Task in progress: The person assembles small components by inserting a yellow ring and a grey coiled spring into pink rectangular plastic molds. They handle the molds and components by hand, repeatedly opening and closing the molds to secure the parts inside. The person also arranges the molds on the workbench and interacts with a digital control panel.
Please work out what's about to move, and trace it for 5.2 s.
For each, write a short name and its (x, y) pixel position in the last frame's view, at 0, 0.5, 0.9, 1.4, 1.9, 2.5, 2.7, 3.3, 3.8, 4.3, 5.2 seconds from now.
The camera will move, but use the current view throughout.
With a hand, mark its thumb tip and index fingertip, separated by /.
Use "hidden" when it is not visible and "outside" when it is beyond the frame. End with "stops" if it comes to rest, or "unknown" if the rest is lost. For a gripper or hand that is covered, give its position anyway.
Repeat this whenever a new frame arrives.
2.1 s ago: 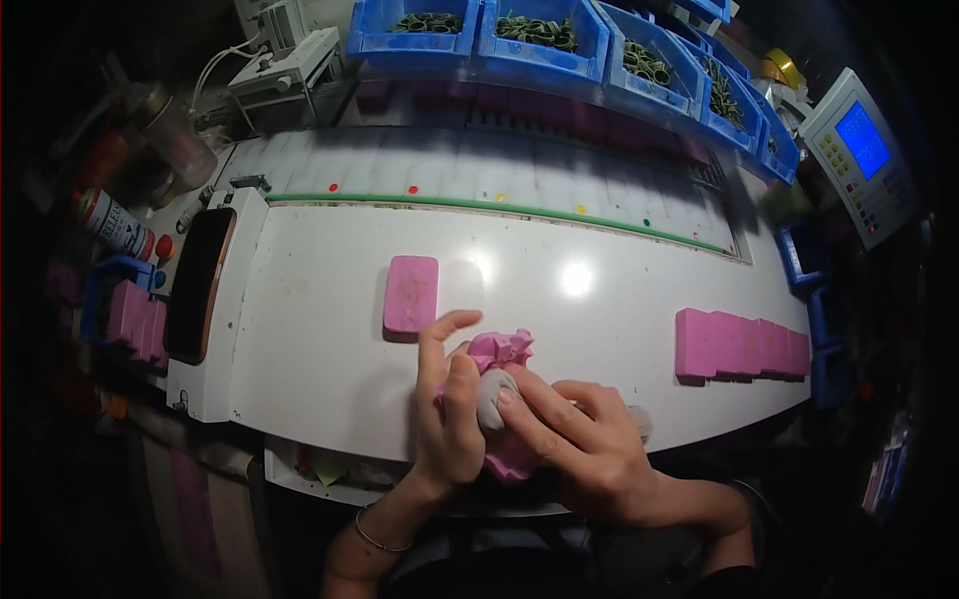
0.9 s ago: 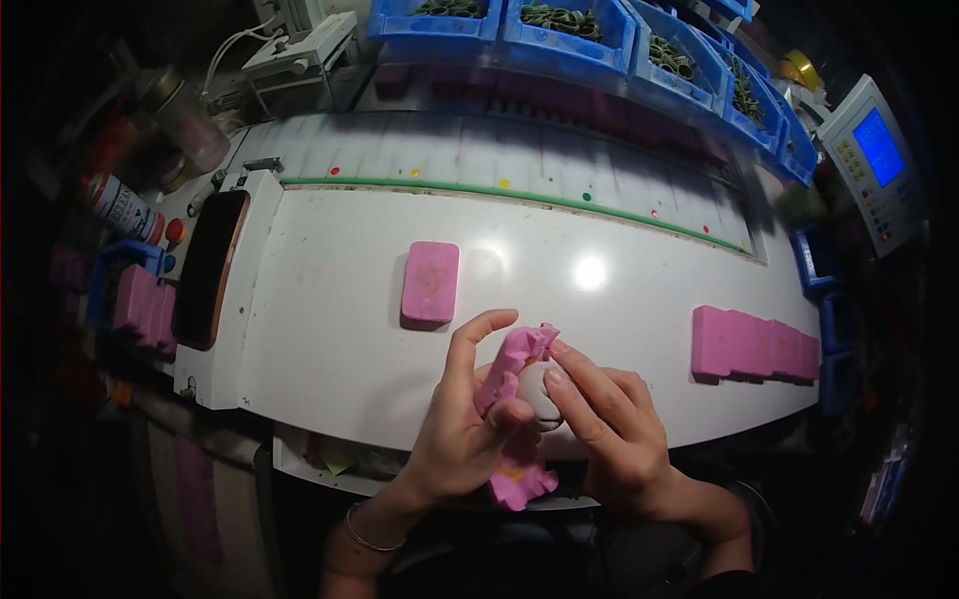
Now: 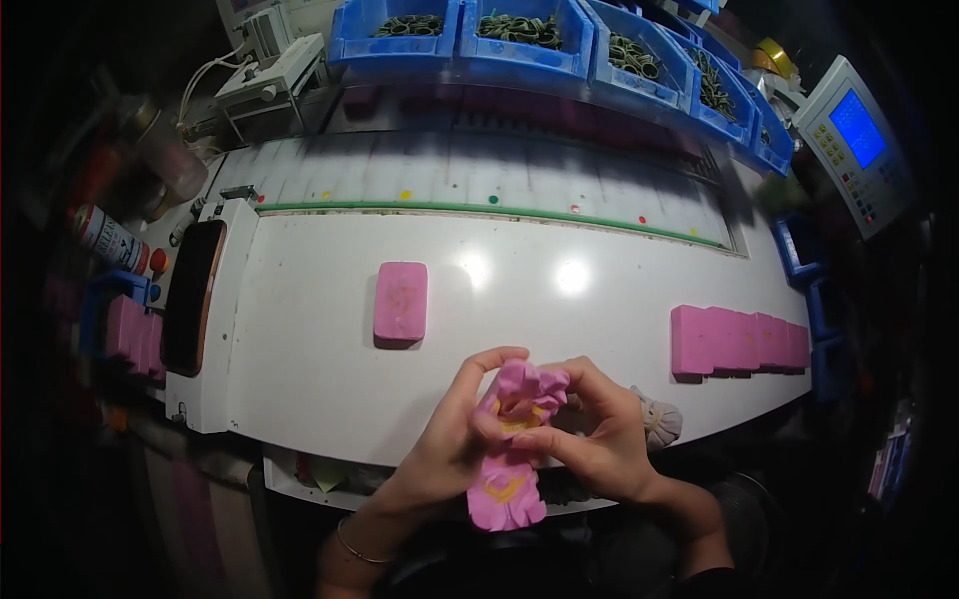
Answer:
pink rubber mold with yellow cavity: (512, 442) (517, 468) (463, 449) (466, 477) (421, 460) (434, 466) (444, 475) (486, 463) (507, 439) (539, 449) (523, 421)
yellow and pink round insert: hidden hidden (476, 410) (492, 430) (527, 418) (534, 413) (487, 462) hidden hidden (531, 447) hidden
left hand: (504, 428)/(522, 357) (440, 451)/(538, 401) (424, 378)/(498, 414) (471, 457)/(483, 391) (449, 451)/(428, 377) (451, 449)/(451, 377) (470, 450)/(485, 398) (487, 455)/(540, 414) (484, 453)/(486, 415) (509, 454)/(510, 432) (527, 459)/(509, 402)
right hand: (516, 444)/(524, 382) (531, 473)/(514, 426) (507, 522)/(471, 506) (482, 447)/(487, 383) (533, 423)/(530, 399) (541, 429)/(562, 415) (502, 463)/(511, 445) (502, 450)/(494, 425) (551, 425)/(529, 400) (546, 451)/(539, 423) (532, 451)/(543, 396)

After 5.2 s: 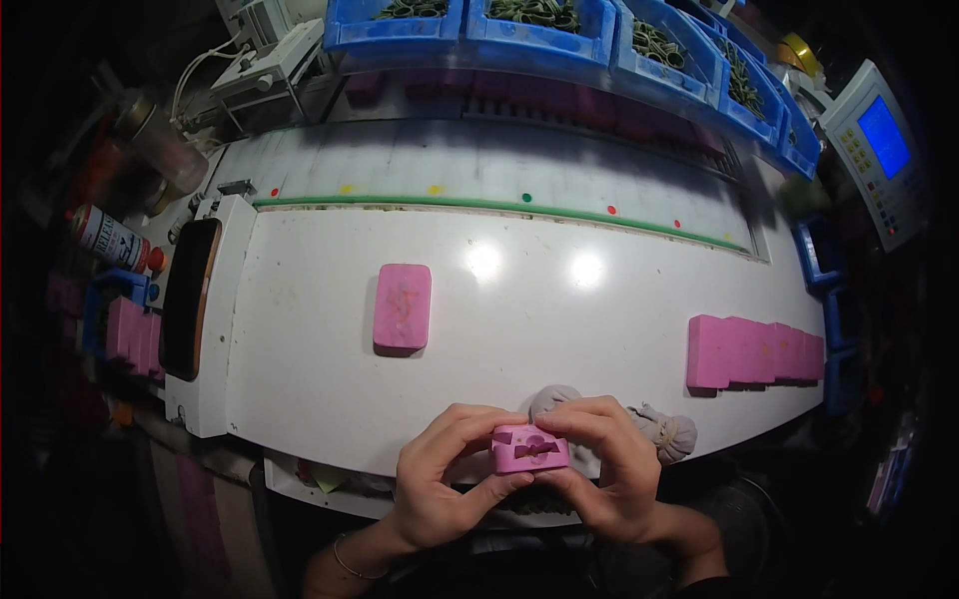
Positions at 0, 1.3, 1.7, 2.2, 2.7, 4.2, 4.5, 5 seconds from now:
pink rubber mold with yellow cavity: (529, 448) (268, 122) (258, 129) (258, 129) hidden hidden hidden hidden
pink rubber mold with orange cavity: (402, 307) (402, 307) (431, 306) (491, 395) (464, 437) (542, 491) (547, 468) (528, 458)
grey-green ring: hidden hidden hidden hidden (471, 401) (571, 451) (789, 309) hidden
left hand: (532, 480)/(517, 418) (284, 142)/(264, 138) (460, 328)/(416, 271) (473, 397)/(502, 377) (423, 371)/(500, 405) (550, 468)/(559, 435) (517, 417)/(527, 421) (443, 379)/(505, 364)
right hand: (538, 470)/(553, 416) (455, 452)/(447, 434) (463, 444)/(466, 396) (501, 427)/(518, 373) (491, 462)/(483, 405) (575, 476)/(578, 434) (793, 329)/(783, 329) (572, 474)/(573, 453)

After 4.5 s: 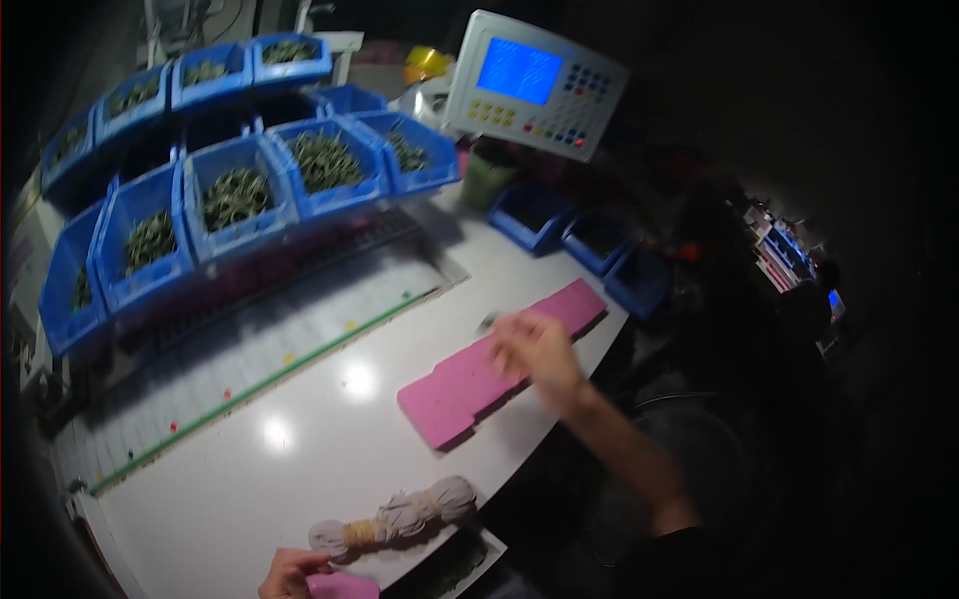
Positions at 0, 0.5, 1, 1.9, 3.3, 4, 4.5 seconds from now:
pink rubber mold with orange cavity: (342, 587) (319, 591) outside (241, 593) (218, 598) (209, 572) (57, 446)
grey tied cloth pouch: (393, 520) (393, 520) (393, 520) (332, 534) (346, 535) stops
left hand: (294, 565)/(327, 558) (252, 560)/(292, 526) (270, 581)/(294, 542) (255, 535)/(275, 509) (238, 577)/(272, 526) (257, 574)/(268, 513) (78, 450)/(75, 449)
right hand: (507, 333)/(498, 341) (339, 587)/(328, 574) (354, 517)/(317, 487) (364, 552)/(313, 538) (331, 574)/(299, 544) (305, 563)/(297, 539) outside/(290, 596)

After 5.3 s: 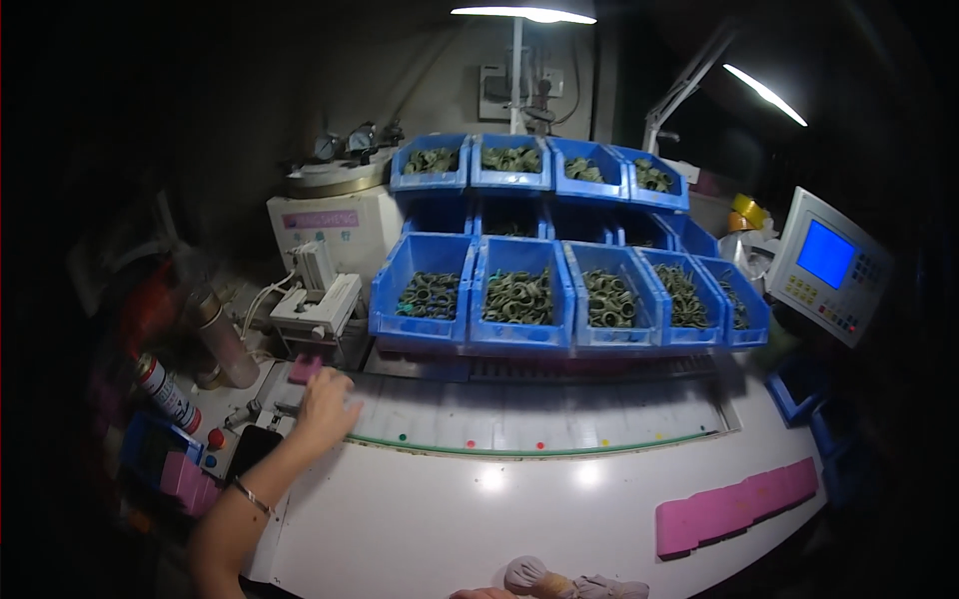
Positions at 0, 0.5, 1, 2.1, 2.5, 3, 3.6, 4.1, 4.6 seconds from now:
pink rubber mold with orange cavity: (304, 368) (271, 372) (273, 371) (278, 358) (281, 367) (290, 367) (293, 353) (332, 384) (392, 456)
grey tied cloth pouch: (574, 584) (574, 584) (568, 580) (571, 563) stops
left hand: (360, 407)/(351, 389) (459, 522)/(460, 505) (277, 373)/(278, 362) (278, 351)/(274, 338) (282, 363)/(275, 349) (301, 375)/(292, 356) (307, 358)/(294, 347) (328, 394)/(319, 378) (378, 456)/(369, 440)
right hand: outside (550, 598)/(547, 574) (565, 594)/(549, 568) (840, 312)/(839, 309) (837, 314)/(835, 307) (831, 331)/(831, 318) (688, 480)/(678, 472) (792, 400)/(799, 370) (855, 333)/(868, 326)

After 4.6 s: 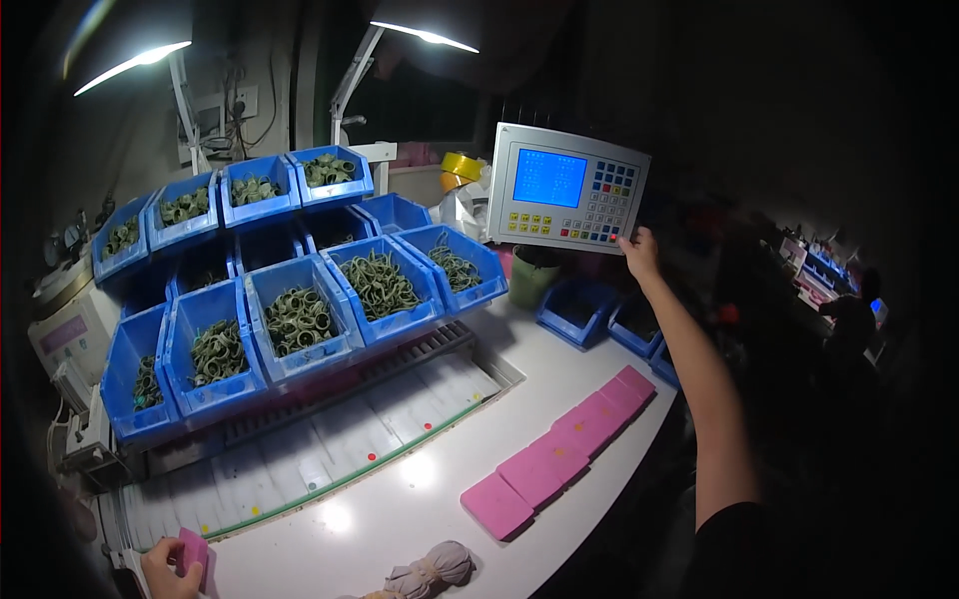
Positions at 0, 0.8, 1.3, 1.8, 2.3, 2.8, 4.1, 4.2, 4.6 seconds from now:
pink rubber mold with orange cavity: (192, 556) (193, 581) (127, 526) (118, 482) (103, 493) stops
left hand: (195, 560)/(182, 547) (199, 592)/(179, 572) (131, 534)/(116, 523) (119, 485)/(109, 492) (183, 449)/(160, 426) (184, 437)/(167, 404) unknown

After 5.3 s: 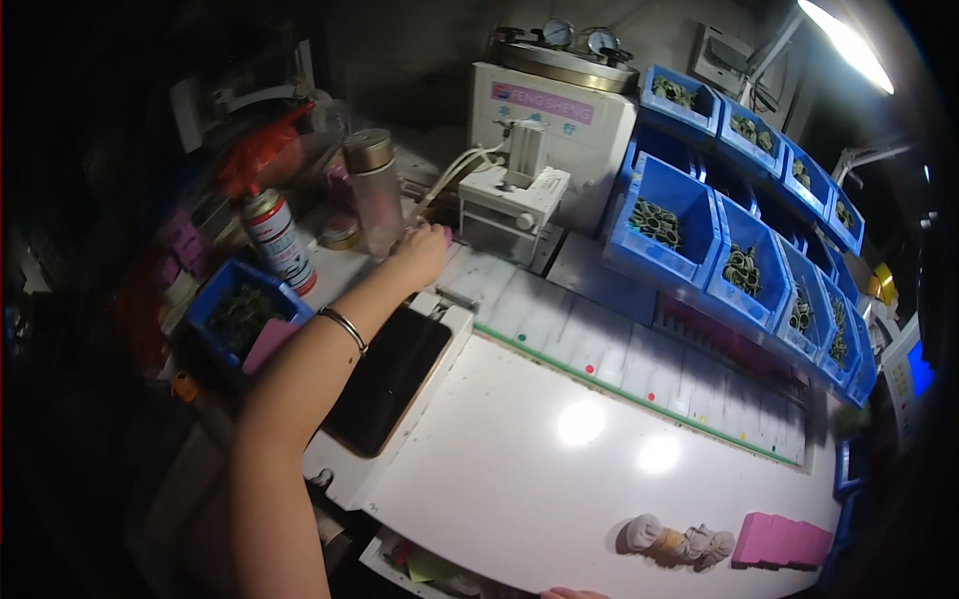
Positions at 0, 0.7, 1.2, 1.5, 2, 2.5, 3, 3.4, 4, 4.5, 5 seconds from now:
pink rubber mold with orange cavity: (445, 235) (495, 256) (502, 257) (525, 255) hidden hidden hidden hidden hidden hidden hidden
long row of pink molds: (782, 542) (782, 542) (782, 542) (782, 542) (782, 542) (782, 542) (739, 552) (765, 548) (714, 494) (647, 445) (617, 430)
left hand: (434, 259)/(441, 243) (498, 265)/(478, 241) (497, 255)/(485, 244) (576, 303)/(572, 297) (655, 345)/(671, 305) (650, 330)/(666, 294) (689, 401)/(710, 368) (724, 568)/(758, 517) (635, 493)/(666, 420) (524, 447)/(544, 367) (531, 450)/(542, 376)
right hand: outside outside outside outside/(654, 593) (731, 544)/(736, 528) (817, 518)/(822, 504) (815, 544)/(824, 543) (814, 546)/(823, 542) (784, 518)/(793, 501) (739, 493)/(750, 462) (770, 449)/(783, 419)

